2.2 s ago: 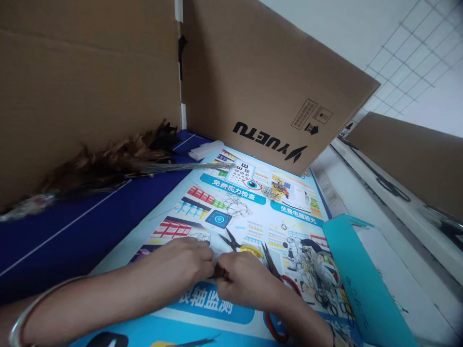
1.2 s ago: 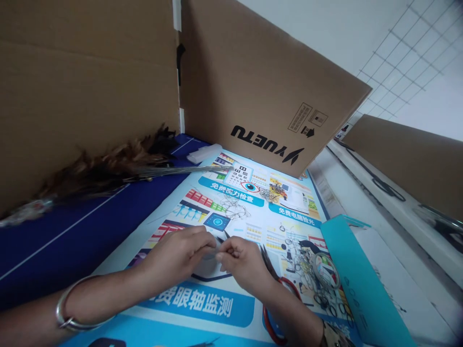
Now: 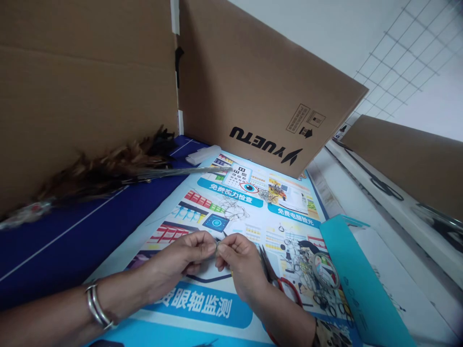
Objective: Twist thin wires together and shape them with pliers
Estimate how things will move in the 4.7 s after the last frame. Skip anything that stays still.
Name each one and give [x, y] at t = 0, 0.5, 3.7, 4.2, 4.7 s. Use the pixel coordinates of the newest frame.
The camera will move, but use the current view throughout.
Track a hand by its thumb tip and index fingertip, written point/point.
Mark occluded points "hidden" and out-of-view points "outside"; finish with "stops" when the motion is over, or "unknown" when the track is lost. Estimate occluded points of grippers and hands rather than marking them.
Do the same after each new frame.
thin dark wire: hidden hidden [203, 297] [209, 290] [212, 271]
right hand: [219, 246]/[222, 248] [218, 244]/[223, 250] [211, 318]/[212, 316] [218, 299]/[223, 304] [223, 278]/[219, 282]

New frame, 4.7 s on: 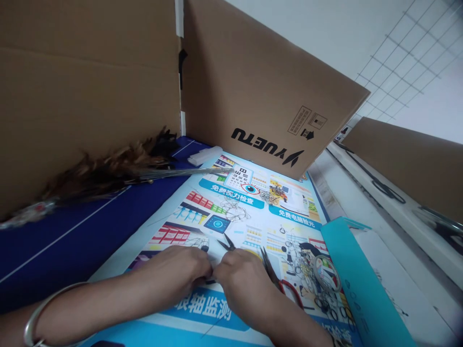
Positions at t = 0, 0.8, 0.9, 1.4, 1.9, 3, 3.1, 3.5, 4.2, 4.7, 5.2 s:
thin dark wire: [213, 273] [219, 259] [219, 254] [220, 250] [219, 249] [219, 252] [219, 252] [217, 254] [195, 245] hidden hidden
left hand: [197, 273]/[198, 286] [202, 258]/[206, 269] [203, 253]/[206, 264] [214, 250]/[213, 257] [222, 247]/[214, 259] [224, 251]/[213, 258] [224, 252]/[214, 258] [222, 251]/[211, 259] [189, 245]/[189, 250] [195, 246]/[194, 254] [202, 317]/[212, 310]
right hand: [224, 280]/[220, 284] [227, 264]/[225, 271] [227, 259]/[224, 266] [221, 253]/[220, 254] [220, 248]/[223, 249] [219, 249]/[224, 252] [219, 249]/[223, 252] [217, 251]/[223, 254] [210, 333]/[215, 311] [210, 312]/[217, 306] [218, 280]/[221, 272]

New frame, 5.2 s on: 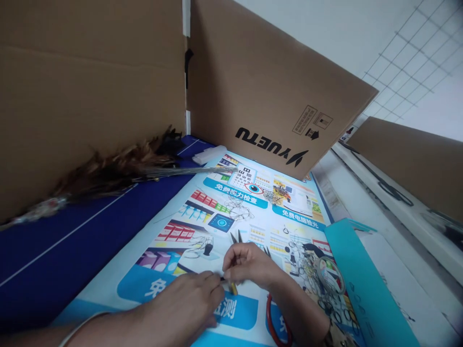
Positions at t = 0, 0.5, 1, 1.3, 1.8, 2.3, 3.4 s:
thin dark wire: hidden [220, 282] [213, 282] [217, 272] [220, 269] [218, 267] [222, 254]
left hand: [207, 314]/[216, 308] [199, 303]/[209, 311] [201, 276]/[208, 280] [206, 270]/[209, 279] [203, 266]/[209, 278] [201, 267]/[206, 277] [223, 253]/[212, 259]
right hand: [222, 279]/[225, 271] [220, 281]/[223, 274] [221, 288]/[217, 294] [224, 275]/[218, 284] [225, 272]/[225, 281] [227, 276]/[222, 280] [223, 256]/[226, 256]

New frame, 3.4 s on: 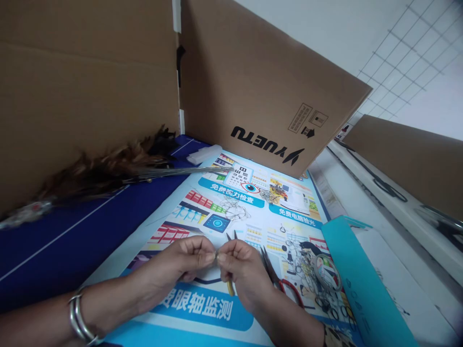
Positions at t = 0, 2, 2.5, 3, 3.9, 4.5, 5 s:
thin dark wire: hidden hidden hidden hidden hidden [210, 285] [208, 294]
right hand: [218, 257]/[222, 257] [226, 244]/[227, 253] [225, 245]/[228, 253] [223, 247]/[225, 255] [216, 253]/[220, 260] [212, 276]/[209, 281] [212, 300]/[208, 301]

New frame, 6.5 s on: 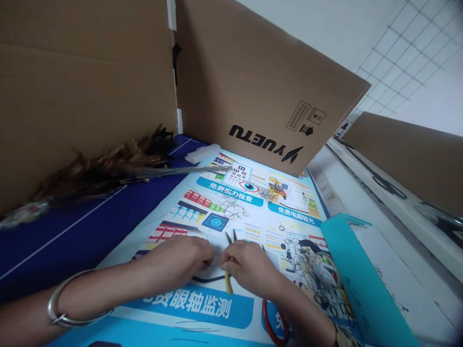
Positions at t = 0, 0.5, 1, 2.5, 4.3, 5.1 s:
thin dark wire: [217, 262] [213, 279] [215, 278] [219, 248] hidden hidden
left hand: [200, 258]/[200, 272] [196, 273]/[200, 285] [198, 275]/[205, 287] [221, 245]/[213, 255] unknown
right hand: [226, 265]/[223, 270] [220, 282]/[219, 286] [226, 276]/[224, 282] [221, 248]/[226, 252] [224, 241]/[224, 252] [221, 244]/[222, 253]

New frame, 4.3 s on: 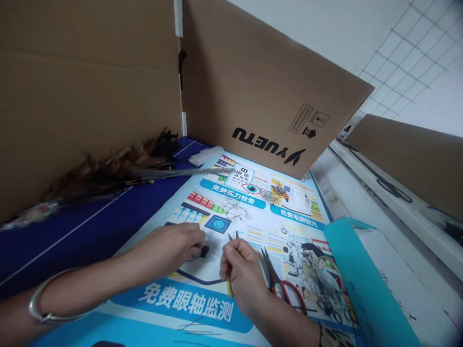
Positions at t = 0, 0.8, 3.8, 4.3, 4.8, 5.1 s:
thin dark wire: hidden hidden [216, 286] [214, 280] [215, 296] [219, 283]
right hand: [227, 244]/[226, 254] [224, 247]/[224, 256] [210, 280]/[213, 287] [218, 283]/[214, 289] [235, 279]/[231, 286] [227, 276]/[228, 284]

